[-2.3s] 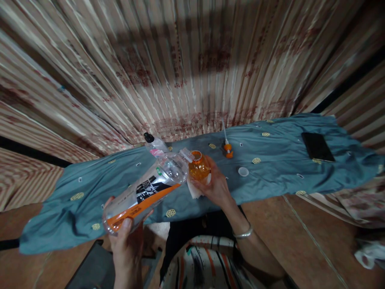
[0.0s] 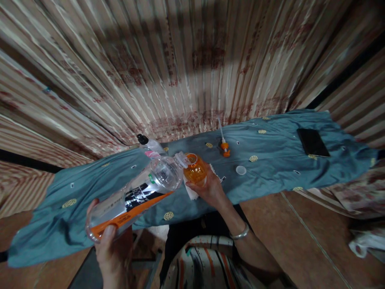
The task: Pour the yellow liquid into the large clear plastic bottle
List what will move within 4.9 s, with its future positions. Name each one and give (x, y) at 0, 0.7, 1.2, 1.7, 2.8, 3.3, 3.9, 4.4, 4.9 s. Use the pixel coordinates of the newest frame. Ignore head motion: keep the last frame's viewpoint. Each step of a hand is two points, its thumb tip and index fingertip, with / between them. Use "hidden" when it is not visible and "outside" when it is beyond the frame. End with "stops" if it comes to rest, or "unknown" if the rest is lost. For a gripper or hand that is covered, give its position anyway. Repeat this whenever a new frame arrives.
left hand: (120, 218)/(109, 209) (119, 220)/(108, 208) (120, 222)/(92, 200) (123, 221)/(92, 199) (122, 224)/(95, 204) (121, 224)/(91, 203) (124, 225)/(90, 203) (125, 222)/(101, 201) (124, 222)/(104, 205)

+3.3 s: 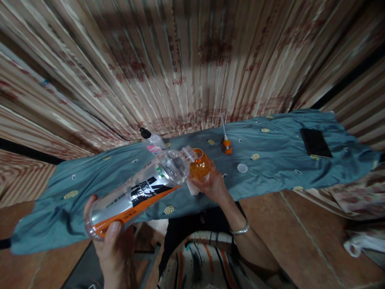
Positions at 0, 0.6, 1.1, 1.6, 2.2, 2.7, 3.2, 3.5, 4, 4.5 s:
left hand: (124, 216)/(94, 194) (127, 216)/(92, 194) (128, 213)/(103, 192) (128, 213)/(106, 197) (128, 212)/(100, 193) (131, 212)/(109, 200) (128, 214)/(99, 200) (127, 214)/(98, 201) stops

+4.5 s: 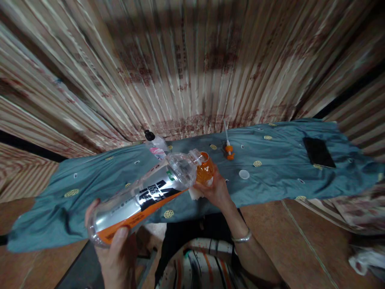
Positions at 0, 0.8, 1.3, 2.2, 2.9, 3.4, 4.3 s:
large clear plastic bottle with silver and orange label: (143, 198) (144, 200) (144, 202) (145, 203) (145, 204) (146, 206) (150, 207)
left hand: (132, 218)/(99, 203) (134, 223)/(100, 204) (135, 224)/(95, 208) (137, 227)/(95, 211) (145, 230)/(94, 215) (146, 230)/(95, 218) (155, 233)/(98, 221)

